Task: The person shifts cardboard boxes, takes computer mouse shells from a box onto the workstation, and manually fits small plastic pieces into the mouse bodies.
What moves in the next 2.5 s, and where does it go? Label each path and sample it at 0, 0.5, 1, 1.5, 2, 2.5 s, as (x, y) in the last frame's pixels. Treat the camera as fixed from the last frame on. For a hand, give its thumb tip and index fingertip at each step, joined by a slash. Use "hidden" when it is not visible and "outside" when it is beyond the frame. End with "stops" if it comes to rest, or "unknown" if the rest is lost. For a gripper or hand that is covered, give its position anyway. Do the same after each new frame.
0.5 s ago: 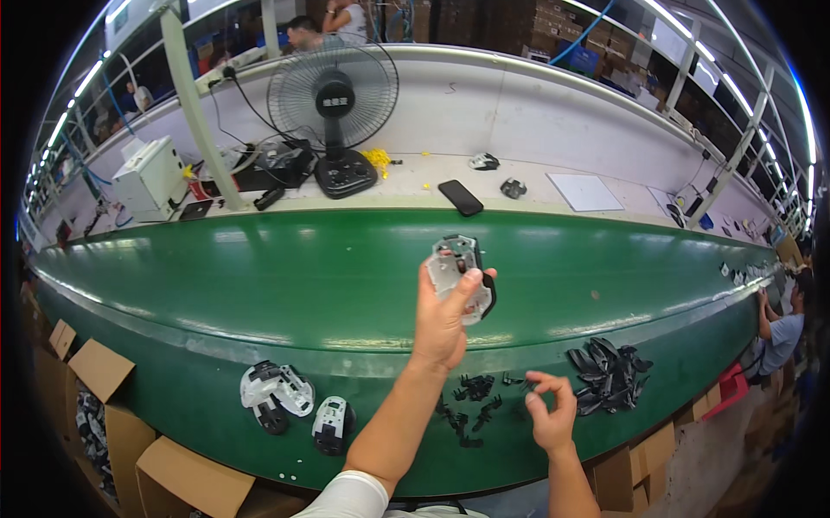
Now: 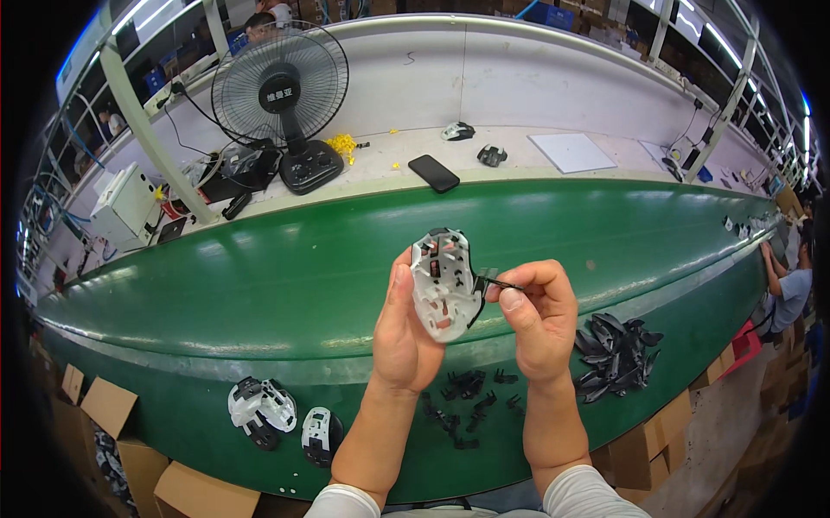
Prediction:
white and black mouse shell: (445, 285) (448, 300) (362, 295) (391, 294) (433, 303) (440, 307)
small black plastic piece: (495, 284) (482, 292) (391, 340) (429, 337) (442, 308) (451, 322)
left hand: (386, 265)/(429, 242) (402, 278)/(438, 255) (320, 290)/(353, 258) (350, 291)/(381, 257) (408, 306)/(405, 266) (428, 308)/(413, 268)
right hand: (504, 291)/(509, 274) (490, 300)/(488, 274) (404, 358)/(410, 338) (436, 344)/(431, 327) (452, 321)/(452, 303) (462, 325)/(462, 310)

